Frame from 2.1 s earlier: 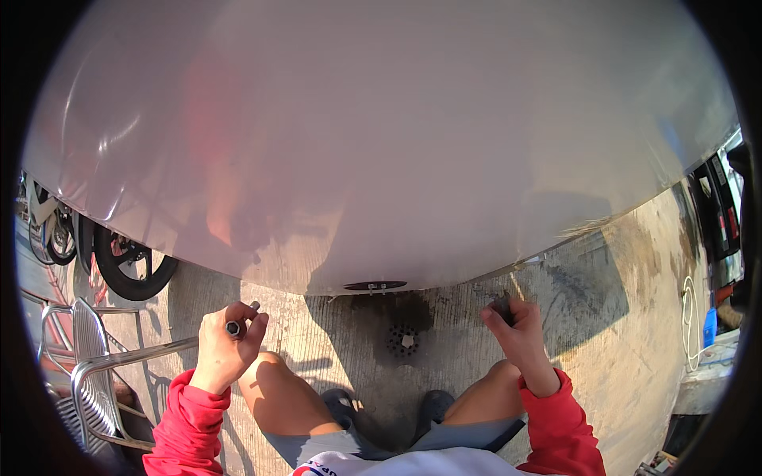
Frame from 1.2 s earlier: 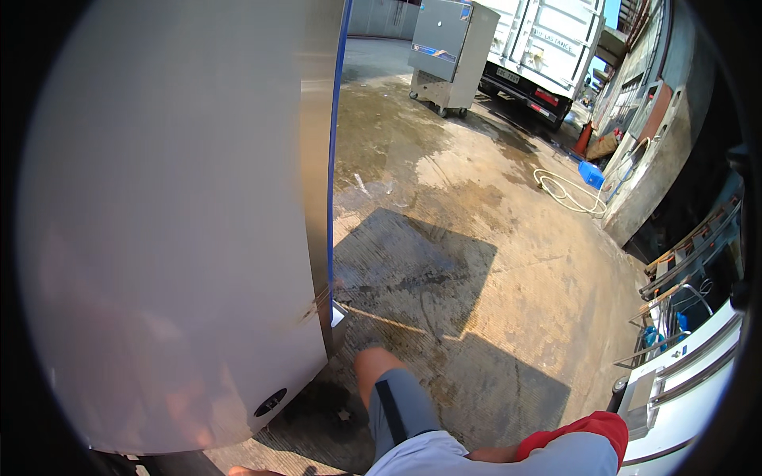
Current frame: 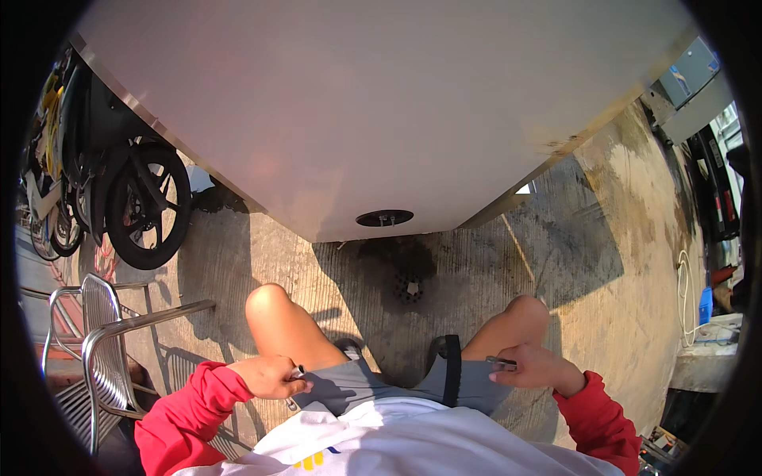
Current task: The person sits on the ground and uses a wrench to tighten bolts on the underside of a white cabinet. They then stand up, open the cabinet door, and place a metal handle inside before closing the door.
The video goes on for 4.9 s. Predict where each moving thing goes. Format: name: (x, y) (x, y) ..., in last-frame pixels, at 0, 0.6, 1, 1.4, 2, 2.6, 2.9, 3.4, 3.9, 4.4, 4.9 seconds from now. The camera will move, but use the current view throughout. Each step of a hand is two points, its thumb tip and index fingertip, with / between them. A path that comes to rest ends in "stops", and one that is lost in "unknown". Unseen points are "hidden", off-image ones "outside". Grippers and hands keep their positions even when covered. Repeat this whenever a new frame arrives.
Y-shaped chrome socket wrench: (294, 376) (386, 255) (349, 230) (299, 223) (356, 244) (393, 285) (388, 341) stops
small flat metal spanner: (500, 362) (417, 216) (403, 216) (405, 220) (413, 228) (405, 294) (406, 312) (406, 337) (406, 358) stops
left hand: (300, 390)/(292, 392) (397, 251)/(386, 256) (374, 226)/(371, 238) (329, 215)/(328, 229) (370, 246)/(378, 251) (390, 273)/(392, 283) (363, 256)/(366, 267) (423, 325)/(416, 330) (447, 409)/(446, 408) (417, 386)/(407, 386) (386, 386)/(376, 386)
right hand: (494, 379)/(502, 370) (420, 217)/(425, 219) (400, 208)/(397, 223) (395, 218)/(399, 219) (411, 222)/(414, 212) (403, 305)/(405, 298) (394, 346)/(395, 340) (437, 254)/(443, 246) (457, 282)/(464, 259) (439, 278)/(443, 243) (434, 287)/(432, 249)

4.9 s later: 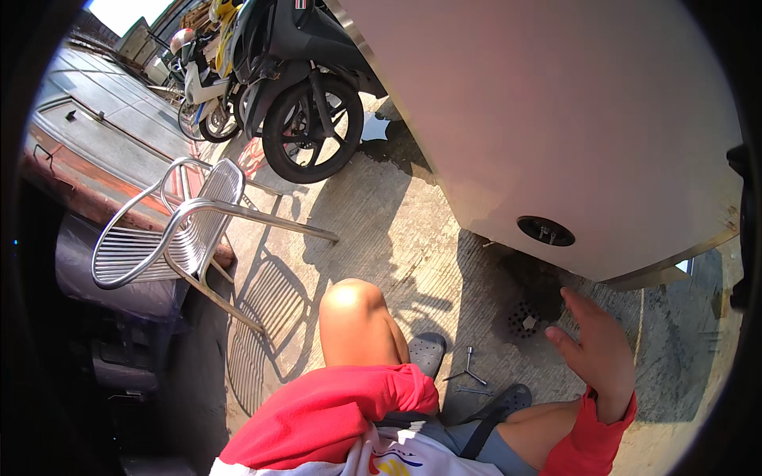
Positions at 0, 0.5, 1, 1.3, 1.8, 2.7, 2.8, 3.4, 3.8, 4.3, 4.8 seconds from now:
left hand: (437, 404)/(428, 399) (530, 242)/(546, 249) (544, 236)/(558, 240) stops
right hand: (551, 331)/(569, 290) (557, 252)/(557, 251) (554, 234)/(555, 238) (553, 240)/(557, 236) (554, 256)/(556, 236) (555, 271)/(554, 244) (556, 271)/(555, 244) (553, 262)/(551, 239) (548, 260)/(551, 242) (546, 265)/(555, 241) (547, 268)/(553, 241)

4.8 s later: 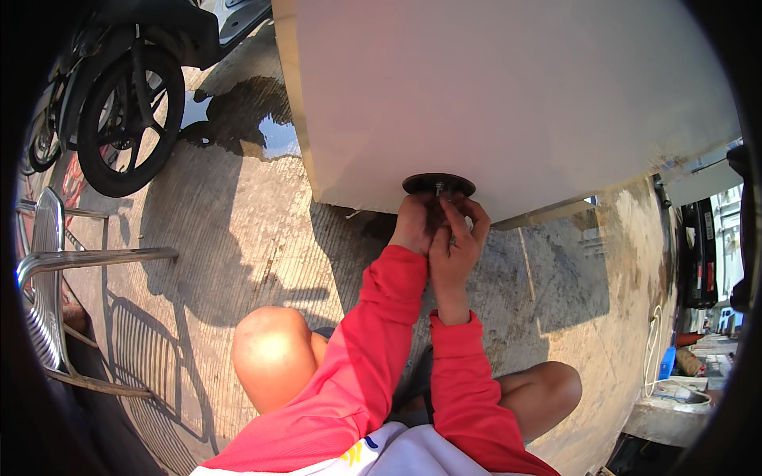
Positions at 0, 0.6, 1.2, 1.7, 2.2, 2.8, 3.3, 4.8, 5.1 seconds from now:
right hand: (449, 229)/(452, 200) (440, 219)/(440, 190) (438, 214)/(441, 188) (439, 217)/(446, 191) (438, 219)/(440, 192) (438, 221)/(439, 190) (440, 224)/(442, 192) (440, 228)/(439, 196) (437, 228)/(437, 196)

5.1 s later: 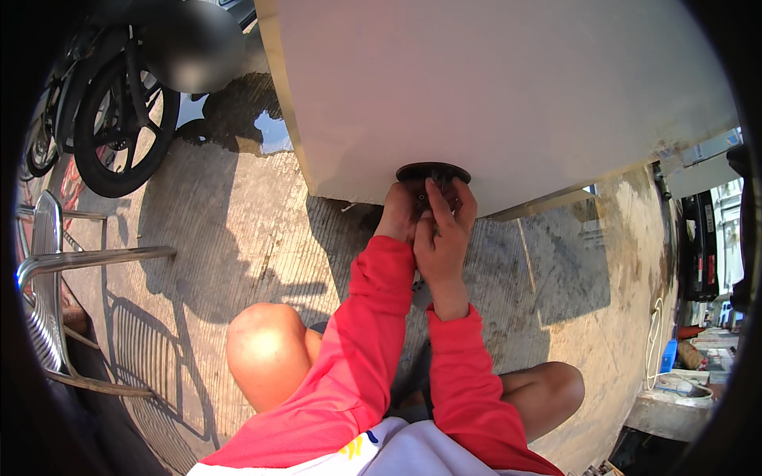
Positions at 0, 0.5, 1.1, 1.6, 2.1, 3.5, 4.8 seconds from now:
Y-shaped chrome socket wrench: hidden (375, 345) (369, 299) (259, 259) (327, 274) (441, 243) (443, 215)
left hand: (421, 179)/(438, 179) (394, 216)/(396, 240) (146, 315)/(169, 362) (186, 261)/(214, 312) (196, 258)/(223, 312) (355, 144)/(330, 195) (399, 167)/(355, 210)
right hand: (434, 218)/(433, 185) (391, 313)/(393, 310) (371, 298)/(368, 297) (315, 226)/(284, 204) (374, 236)/(331, 231) (441, 234)/(425, 247) (423, 208)/(422, 217)

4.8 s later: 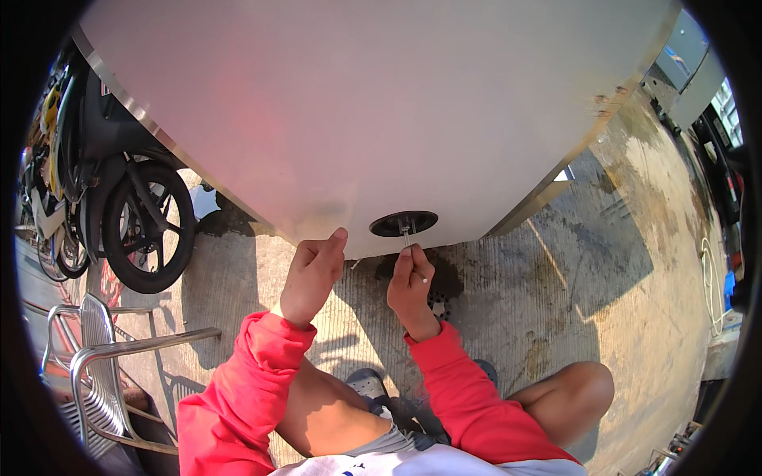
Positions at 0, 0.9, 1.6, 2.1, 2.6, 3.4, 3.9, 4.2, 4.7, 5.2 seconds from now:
Y-shaped chrome socket wrench: (410, 257) (418, 263) (427, 269) (425, 261) (429, 261) (424, 256) (427, 252) (435, 265) (436, 263) (447, 257)
left hand: (348, 233)/(324, 276) (377, 274)/(395, 292) (425, 282)/(432, 294) (402, 279)/(409, 304) (438, 274)/(444, 299) (387, 275)/(412, 294) (432, 263)/(454, 267) (442, 270)/(462, 289) (437, 270)/(444, 290) (432, 265)/(426, 270)
right hand: (400, 253)/(403, 261) (431, 271)/(435, 252) (436, 260)/(419, 279) (418, 261)/(436, 272) (415, 273)/(413, 282) (400, 272)/(429, 275) (418, 264)/(430, 263) (443, 259)/(431, 255) (447, 269)/(446, 294) (456, 261)/(434, 259)

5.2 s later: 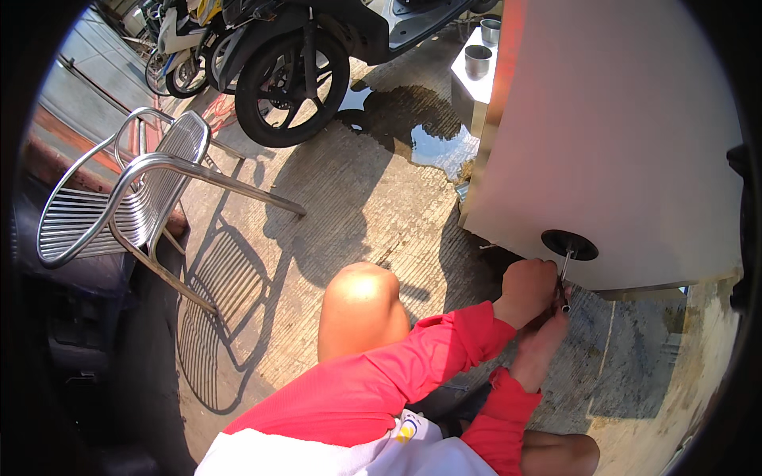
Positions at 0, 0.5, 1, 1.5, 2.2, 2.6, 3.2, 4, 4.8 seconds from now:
Y-shaped chrome socket wrench: (562, 283) (557, 276) (559, 293) (548, 284) (549, 279) (547, 274) (546, 289) (547, 276) (546, 276)
left hand: (547, 281)/(540, 282) (554, 250)/(534, 270) (554, 243)/(522, 280) (516, 214)/(473, 257) (549, 244)/(502, 281) (547, 252)/(499, 284) stops
right hand: (567, 291)/(551, 277) (562, 281)/(556, 268) (549, 292)/(548, 290) (546, 285)/(549, 283) (563, 273)/(570, 276) (537, 267)/(538, 268) (556, 276)/(551, 266) (555, 267)/(561, 257) (559, 268)/(563, 254)

